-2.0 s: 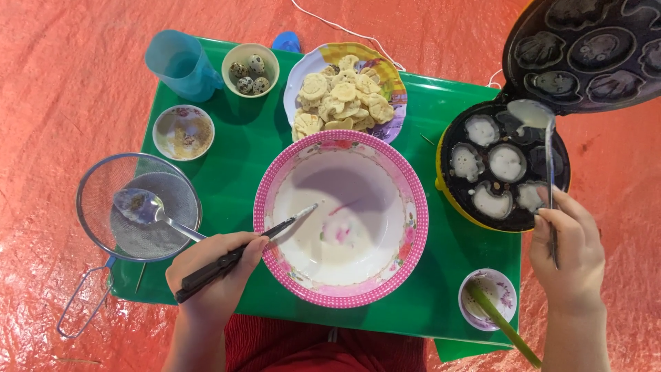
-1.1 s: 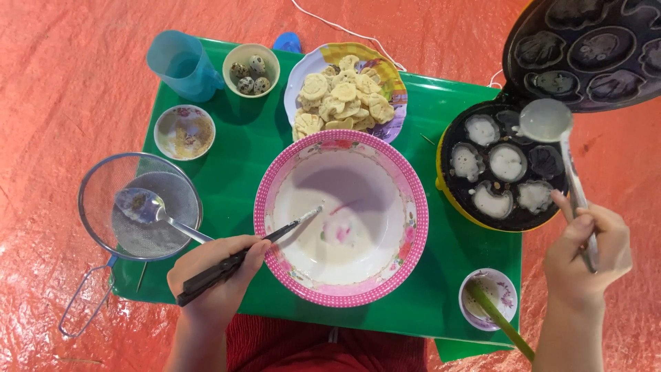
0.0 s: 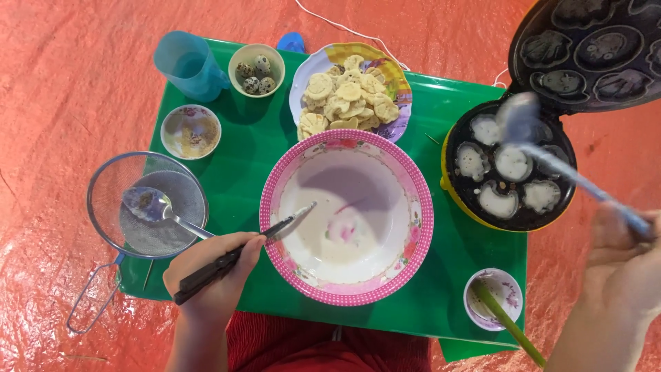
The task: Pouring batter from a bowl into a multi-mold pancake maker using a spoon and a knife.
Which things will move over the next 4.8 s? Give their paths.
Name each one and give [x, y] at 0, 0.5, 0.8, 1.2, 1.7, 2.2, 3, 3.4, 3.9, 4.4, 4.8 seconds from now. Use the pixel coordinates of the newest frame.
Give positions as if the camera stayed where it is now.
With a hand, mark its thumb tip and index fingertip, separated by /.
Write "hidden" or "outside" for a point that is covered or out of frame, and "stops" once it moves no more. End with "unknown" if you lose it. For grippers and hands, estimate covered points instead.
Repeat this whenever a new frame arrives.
small metal ladle: [563, 168] [399, 217] [374, 232] [415, 240] [432, 220] [570, 182] [586, 145] [587, 141] [584, 141] [595, 162] [593, 160]
black-handled knife: [244, 251] [245, 252] [240, 245] [243, 240] [253, 254] [267, 247] [260, 247] stops
left hand: [256, 239]/[254, 242] [259, 241]/[255, 243] [249, 238]/[244, 234] [242, 230]/[247, 232] [270, 238]/[276, 246] [281, 240]/[280, 240] [275, 237]/[272, 237] stops
right hand: [660, 216]/[643, 224] [419, 263]/[407, 241] [407, 252]/[392, 244] [486, 228]/[459, 246] [494, 224]/[473, 239] outside/[646, 231] [634, 186]/[616, 181] [640, 180]/[617, 176] [641, 182]/[617, 176] [650, 205]/[627, 202] [648, 202]/[624, 198]

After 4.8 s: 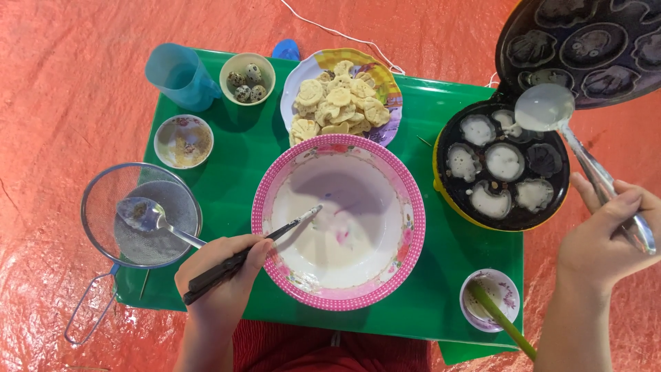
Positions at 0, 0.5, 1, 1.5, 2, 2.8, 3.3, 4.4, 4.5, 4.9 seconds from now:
small metal ladle: [581, 155] [602, 165] [613, 164] [602, 149] [576, 140] [595, 157] [588, 167] [568, 164] [563, 163] [556, 161]
right hand: [638, 196]/[615, 192] [657, 206]/[633, 205] outside/[638, 203] [643, 191]/[624, 186] [601, 180]/[595, 170] [606, 197]/[607, 189] [599, 209]/[597, 198] [569, 205]/[563, 192] [564, 205]/[561, 192] [554, 202]/[551, 190]

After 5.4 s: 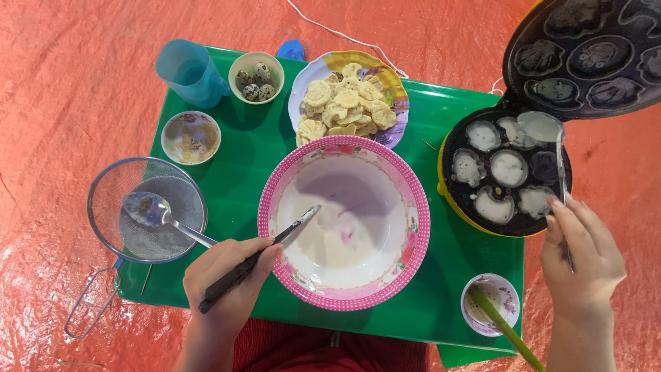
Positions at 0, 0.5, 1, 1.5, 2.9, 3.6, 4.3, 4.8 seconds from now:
small metal ladle: [562, 176] [552, 179] [559, 177] [561, 176] [538, 206] [391, 256] [595, 178] [600, 165]
black-handled knife: [259, 256] [260, 257] [260, 258] [262, 253] [255, 254] [252, 240] [262, 246] [260, 246]
left hand: [277, 251]/[272, 248] [278, 252]/[273, 249] [279, 252]/[275, 249] [280, 248]/[273, 243] [272, 247]/[269, 244] [268, 233]/[263, 230] [276, 240]/[276, 240] [272, 239]/[270, 236]
right hand: [553, 217]/[554, 206] [547, 219]/[546, 209] [557, 223]/[558, 209] [560, 216]/[561, 205] [638, 263]/[616, 263] [428, 252]/[413, 257] outside outside/[647, 190]

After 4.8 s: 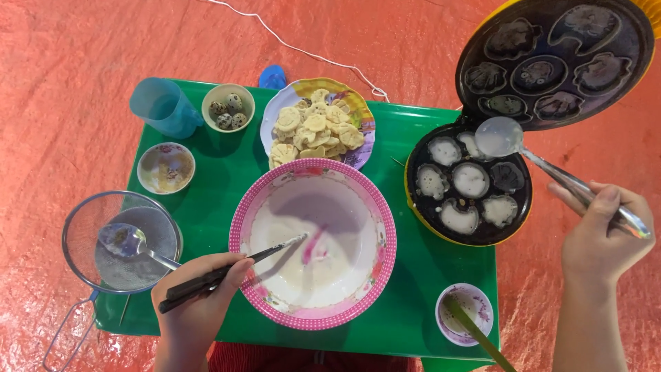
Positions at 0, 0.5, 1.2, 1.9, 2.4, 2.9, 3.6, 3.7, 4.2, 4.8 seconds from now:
small metal ladle: [554, 173] [549, 172] [556, 172] [562, 174] [574, 180] [581, 211] [559, 215] [558, 215] [560, 219] [559, 222]
right hand: [614, 190]/[597, 194] [603, 196]/[586, 198] [612, 198]/[596, 201] [633, 194]/[613, 199] [651, 207]/[642, 214] outside/[644, 251] [563, 268]/[562, 253] [563, 269]/[561, 256] [561, 268]/[557, 258] [558, 270]/[555, 259]

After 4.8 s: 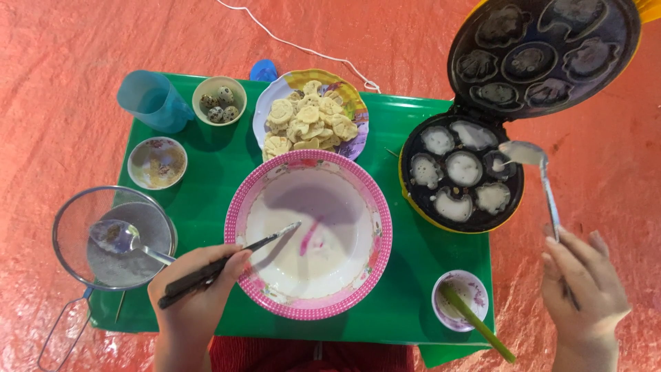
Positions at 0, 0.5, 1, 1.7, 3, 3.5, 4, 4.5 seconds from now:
small metal ladle: [552, 207] [549, 206] [549, 203] [342, 215] [575, 192] [571, 189] [573, 190] [584, 182]
black-handled knife: [228, 263] [228, 264] [226, 264] [211, 271] [226, 267] stops
left hand: [245, 255]/[240, 252] [243, 255]/[237, 253] [242, 256]/[234, 252] [226, 258]/[220, 261] [239, 258]/[235, 257] stops
right hand: [551, 254]/[548, 243] [547, 252]/[544, 242] [555, 252]/[552, 238] [371, 245]/[358, 231] [607, 217]/[628, 210] [622, 222]/[603, 218] [627, 230]/[602, 222] [656, 225]/[643, 212]

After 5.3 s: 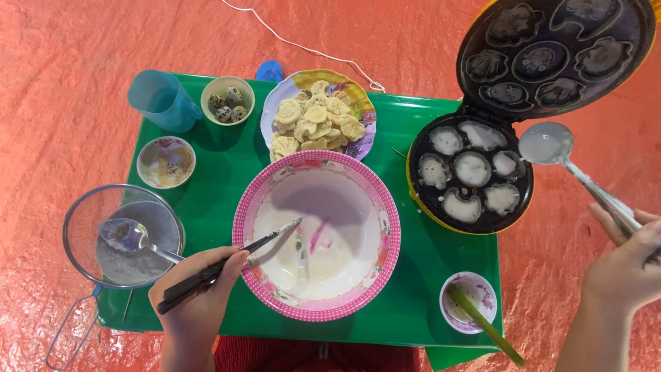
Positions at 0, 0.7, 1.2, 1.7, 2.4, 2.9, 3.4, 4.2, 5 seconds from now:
small metal ladle: [594, 188] [589, 184] [594, 186] [598, 195] [587, 204] [594, 205] [593, 199] [594, 195] [575, 192]
right hand: outside/[633, 223] [649, 224]/[626, 220] outside/[639, 226] outside/[646, 236] [656, 250]/[639, 246] [655, 252]/[645, 245] [650, 246]/[635, 240] outside/[656, 232] outside/[655, 232]

